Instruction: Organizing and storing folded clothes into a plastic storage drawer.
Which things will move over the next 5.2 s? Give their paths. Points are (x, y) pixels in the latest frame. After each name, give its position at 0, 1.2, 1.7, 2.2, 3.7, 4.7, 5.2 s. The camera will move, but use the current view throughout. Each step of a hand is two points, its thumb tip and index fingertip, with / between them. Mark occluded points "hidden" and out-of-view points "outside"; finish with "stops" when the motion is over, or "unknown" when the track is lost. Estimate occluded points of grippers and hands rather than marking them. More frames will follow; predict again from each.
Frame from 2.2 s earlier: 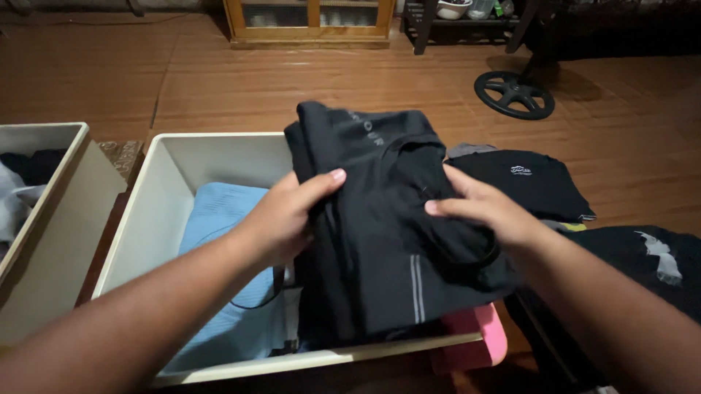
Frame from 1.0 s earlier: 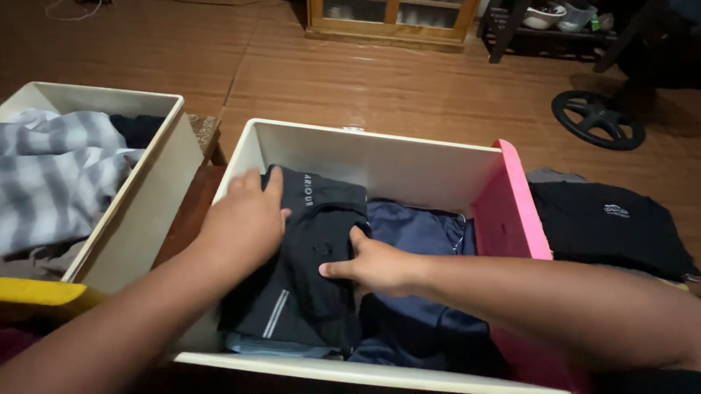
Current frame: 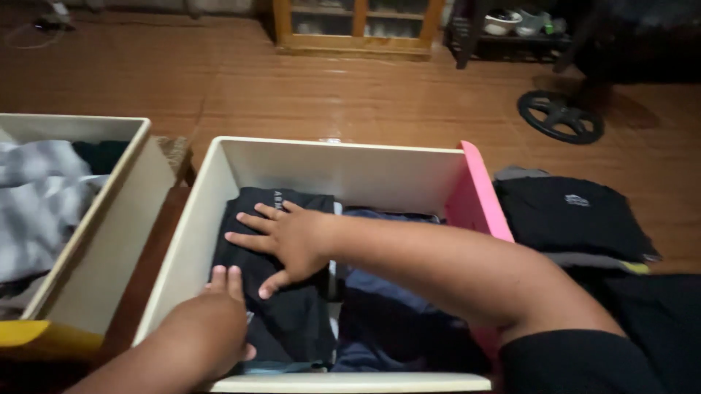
black shirt with small white logo: (570, 219) (555, 220) (632, 158) (437, 102) (266, 283) (272, 239) (272, 239)
left hand: (248, 358)/(231, 273) (426, 288)/(420, 264) (453, 272)/(450, 239) (479, 159)/(480, 144) (261, 250)/(242, 173) (242, 334)/(219, 267) (242, 321)/(227, 264)
right hand: (268, 297)/(231, 236) (585, 248)/(561, 206) (666, 153)/(665, 128) (465, 114)/(462, 73) (311, 279)/(329, 258) (249, 312)/(215, 239) (265, 298)/(233, 222)

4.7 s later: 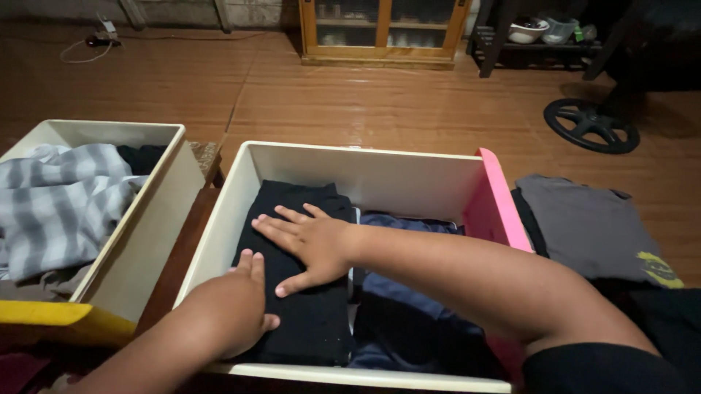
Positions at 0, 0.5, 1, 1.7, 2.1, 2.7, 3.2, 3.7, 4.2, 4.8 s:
gray shirt with yellow emblem: (592, 230) (592, 230) (592, 230) (592, 230) (592, 230) (622, 220) (630, 209) (622, 217) (618, 205) (621, 201)
black shirt with neon lettering: hidden hidden hidden (536, 227) (536, 227) (536, 227) (547, 222) (540, 227) (555, 219) (564, 213)
left hand: (275, 318)/(256, 255) (276, 305)/(263, 252) (315, 283)/(308, 203) (445, 321)/(470, 254) (449, 326)/(467, 267) (452, 333)/(464, 276) (456, 337)/(466, 280) (450, 339)/(459, 285) (446, 339)/(452, 291) (448, 338)/(454, 293)
right hand: (282, 297)/(254, 229) (297, 284)/(271, 213) (528, 191)/(528, 132) (626, 281)/(605, 232) (615, 264)/(608, 235) (610, 264)/(607, 239) (622, 260)/(613, 240) (601, 253)/(601, 244) (626, 253)/(606, 230) (623, 250)/(614, 224)

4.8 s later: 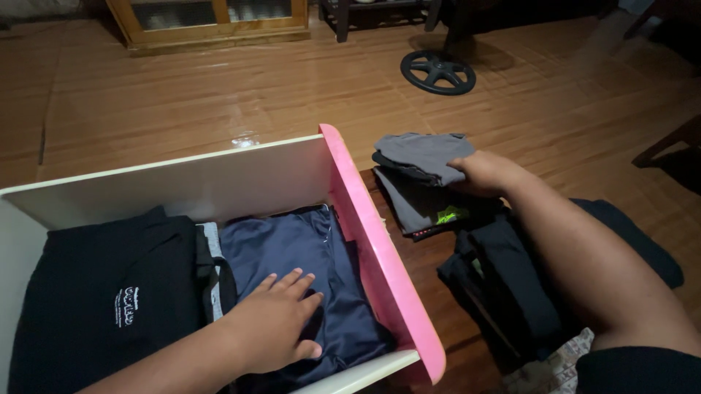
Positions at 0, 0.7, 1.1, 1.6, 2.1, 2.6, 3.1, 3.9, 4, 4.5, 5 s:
gray shirt with yellow emblem: (429, 156) (429, 167) (423, 152) (461, 87) (453, 80) (445, 162) (455, 166) (377, 183) (321, 184) (236, 215) (281, 276)
black shirt with neon lettering: (405, 171) (400, 186) (410, 158) (436, 95) (408, 88) (420, 138) (431, 185) stops
gray shirt with green emblem: (425, 206) (407, 209) (418, 172) (478, 134) (486, 135) (455, 203) (437, 240) hidden hidden hidden hidden
left hand: (315, 352)/(316, 296) (315, 355)/(316, 296) (330, 332)/(328, 279) (439, 235)/(431, 200) (456, 162)/(452, 165) (438, 188)/(429, 186) (438, 190)/(418, 186) (349, 92)/(362, 108) (300, 111)/(312, 130) (106, 178)/(139, 188) (215, 270)/(233, 220)
right hand: (459, 189)/(448, 166) (455, 200)/(445, 184) (463, 179)/(454, 153) (489, 118)/(482, 94) (496, 116)/(484, 81) (455, 175)/(457, 172) (480, 179)/(461, 163) (456, 36)/(392, 64) (452, 63)/(417, 68) (398, 111)/(303, 145) (331, 230)/(304, 164)

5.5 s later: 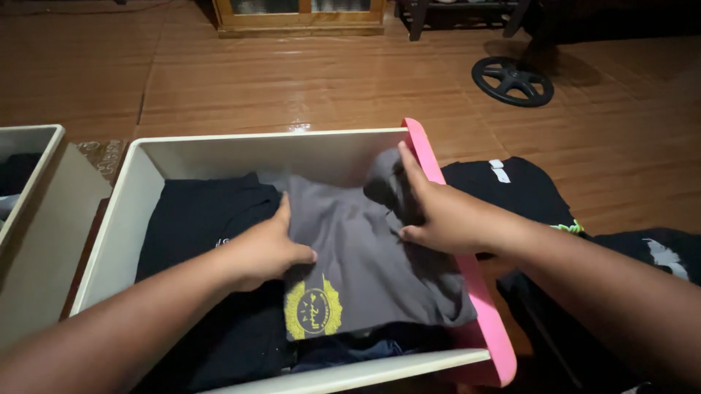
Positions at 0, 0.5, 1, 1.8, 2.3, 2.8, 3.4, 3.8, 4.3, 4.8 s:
gray shirt with yellow emblem: (367, 257) (361, 278) (355, 285) (357, 270) (342, 261) (343, 262) (341, 264) (363, 281) stops
left hand: (318, 250)/(309, 202) (327, 311)/(334, 259) (319, 245)/(315, 224) (308, 225)/(305, 219) (377, 324)/(367, 278) (384, 319)/(424, 295) (397, 331)/(385, 293) (378, 287)/(358, 242) (371, 266)/(355, 206) (384, 257)/(377, 200)
right hand: (401, 235)/(401, 141) (386, 264)/(368, 231) (383, 240)/(372, 225) (386, 220)/(377, 212) (387, 243)/(379, 238) (391, 242)/(390, 228) (389, 241)/(387, 226) (368, 188)/(362, 176) (501, 202)/(500, 189) (516, 235)/(503, 215)

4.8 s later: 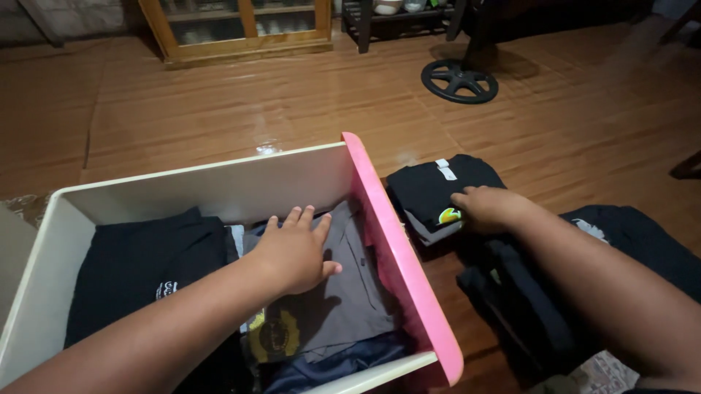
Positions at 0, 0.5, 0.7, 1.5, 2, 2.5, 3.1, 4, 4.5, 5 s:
black shirt with neon lettering: (444, 194) (437, 196) (431, 189) (438, 183) (441, 197) (440, 198) (455, 146) (323, 215) (284, 241) (312, 259)
gray shirt with green emblem: (433, 231) (424, 237) (418, 226) (432, 208) (421, 229) stops
left hand: (339, 268)/(326, 213) (341, 269)/(328, 212) (342, 269)/(328, 212) (345, 268)/(333, 211) (346, 274)/(334, 216) (348, 272)/(335, 214) (367, 241)/(356, 206) (244, 151)/(317, 147) (176, 225)/(207, 219) (240, 257)/(237, 222)
right hand: (470, 223)/(457, 206) (469, 213)/(456, 202) (474, 213)/(456, 192) (473, 205)/(459, 181) (471, 237)/(458, 216) (469, 220)/(458, 208) (484, 129)/(477, 108) (271, 171)/(258, 150) (363, 149)/(334, 171) (331, 238)/(327, 190)

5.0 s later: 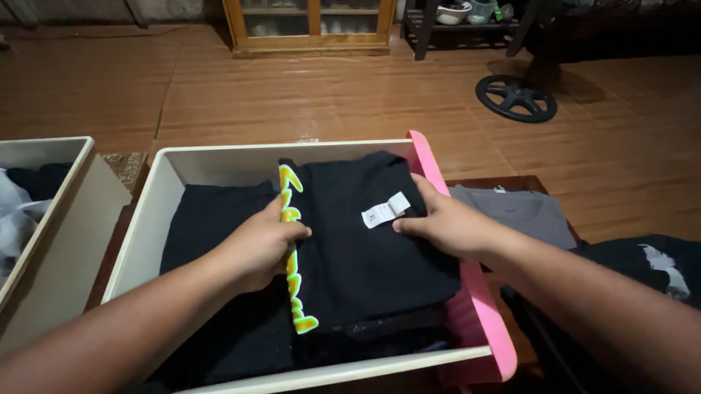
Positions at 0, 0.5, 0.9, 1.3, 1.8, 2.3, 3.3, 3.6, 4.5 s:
black shirt with neon lettering: (367, 243) (371, 269) (372, 278) stops
gray shirt with green emblem: (520, 219) (520, 219) (520, 219) (520, 219) (520, 219) (520, 219) (562, 217) (560, 210) (562, 106)
left hand: (309, 228)/(307, 197) (324, 257)/(302, 201) (331, 253)/(326, 194) (351, 336)/(360, 245) (384, 328)/(383, 250) (404, 326)/(418, 260) (488, 240)/(485, 224) (513, 214)/(507, 204) (541, 85)/(527, 137)
right hand: (396, 224)/(394, 180) (409, 256)/(387, 184) (412, 243)/(405, 218) (414, 328)/(362, 253) (413, 255)/(393, 214) (506, 222)/(499, 191) (504, 241)/(503, 235) (505, 223)/(504, 226) (519, 124)/(531, 100)

